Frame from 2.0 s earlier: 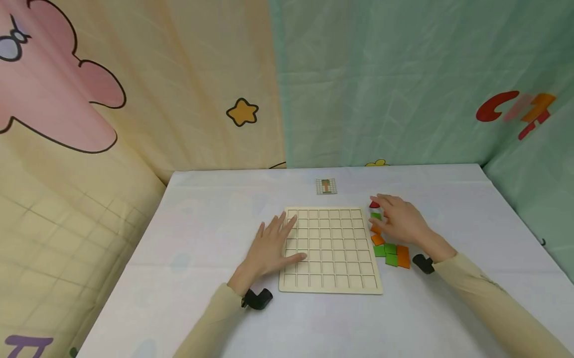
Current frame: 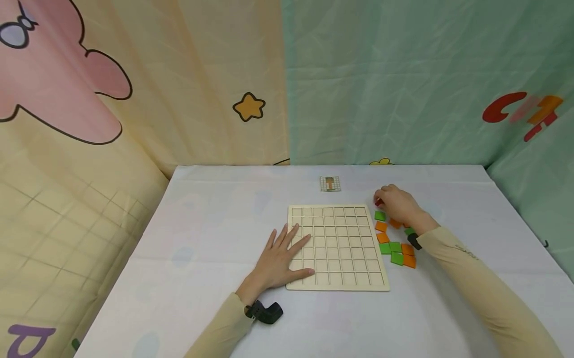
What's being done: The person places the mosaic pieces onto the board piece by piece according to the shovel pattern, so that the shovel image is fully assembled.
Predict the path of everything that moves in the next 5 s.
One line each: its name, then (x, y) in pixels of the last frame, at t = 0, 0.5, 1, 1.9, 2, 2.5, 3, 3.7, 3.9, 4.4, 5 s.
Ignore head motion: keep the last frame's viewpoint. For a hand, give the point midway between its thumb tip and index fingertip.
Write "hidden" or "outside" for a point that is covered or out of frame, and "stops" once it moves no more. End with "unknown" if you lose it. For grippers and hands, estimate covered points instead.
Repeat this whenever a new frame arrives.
red quarter-circle mosaic piece: (379, 202) (381, 203) (364, 199) (322, 212) stops
right hand: (377, 206) (378, 205) (361, 201) (324, 209) (322, 210) (319, 209) (319, 209) (319, 211) (320, 211) (345, 210) (376, 215)

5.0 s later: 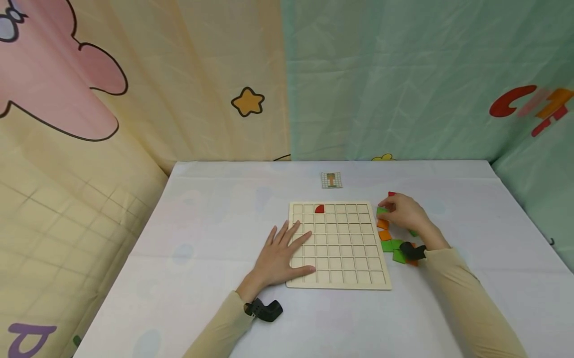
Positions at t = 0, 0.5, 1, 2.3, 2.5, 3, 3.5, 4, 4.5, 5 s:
green square mosaic piece: (381, 211) (382, 211) (382, 211) (338, 206) (333, 207) stops
right hand: (378, 213) (380, 214) (381, 214) (340, 206) (335, 207) (331, 206) (330, 207) (330, 207) (366, 194) (391, 194)

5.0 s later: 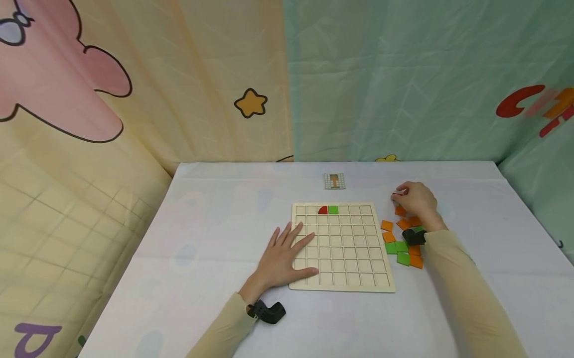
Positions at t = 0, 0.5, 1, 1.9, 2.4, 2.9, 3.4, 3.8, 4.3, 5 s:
red quarter-circle mosaic piece: (398, 194) (398, 194) (397, 196) (364, 201) (345, 208) stops
right hand: (395, 195) (398, 198) (399, 200) (364, 200) (346, 209) (343, 209) (343, 210) (347, 207) (381, 202) (402, 206)

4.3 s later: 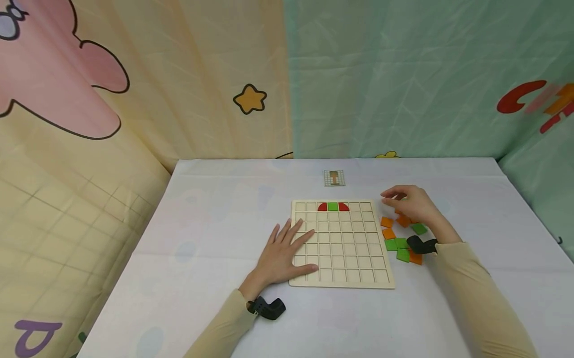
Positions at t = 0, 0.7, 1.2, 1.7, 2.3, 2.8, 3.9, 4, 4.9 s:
green square mosaic piece: (405, 202) (405, 201) (405, 200) (398, 197) (342, 207) (323, 214) stops
right hand: (381, 199) (402, 203) (405, 203) (397, 200) (344, 208) (324, 214) (326, 221) (329, 220) (385, 222)

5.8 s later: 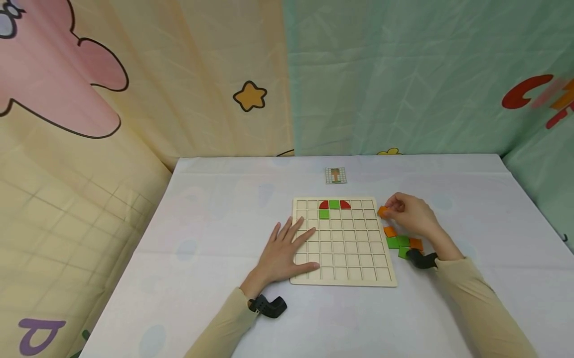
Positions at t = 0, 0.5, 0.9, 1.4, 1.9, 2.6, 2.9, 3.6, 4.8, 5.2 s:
orange square mosaic piece: (382, 212) (342, 213) (335, 214) stops
green square mosaic piece: (404, 241) (404, 241) (404, 241) (404, 241) (404, 241) (404, 241) (403, 240) (403, 236) (404, 232) (375, 216)
right hand: (383, 213) (345, 212) (336, 213) (335, 213) (349, 218) (397, 239) (400, 240) (402, 239) (404, 232) (379, 219)

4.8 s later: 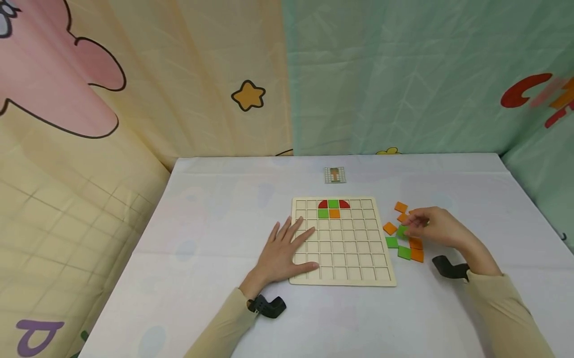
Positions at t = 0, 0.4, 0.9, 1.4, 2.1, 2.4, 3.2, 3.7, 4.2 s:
green square mosaic piece: (403, 232) (374, 216) (348, 213) stops
orange square mosaic piece: (389, 228) (389, 228) (389, 228) (389, 228) (389, 228) (389, 228) (390, 227) (392, 227) (361, 221)
right hand: (404, 231) (378, 218) (349, 211) (346, 212) (346, 216) (365, 215) (387, 230) (391, 228) (362, 221)

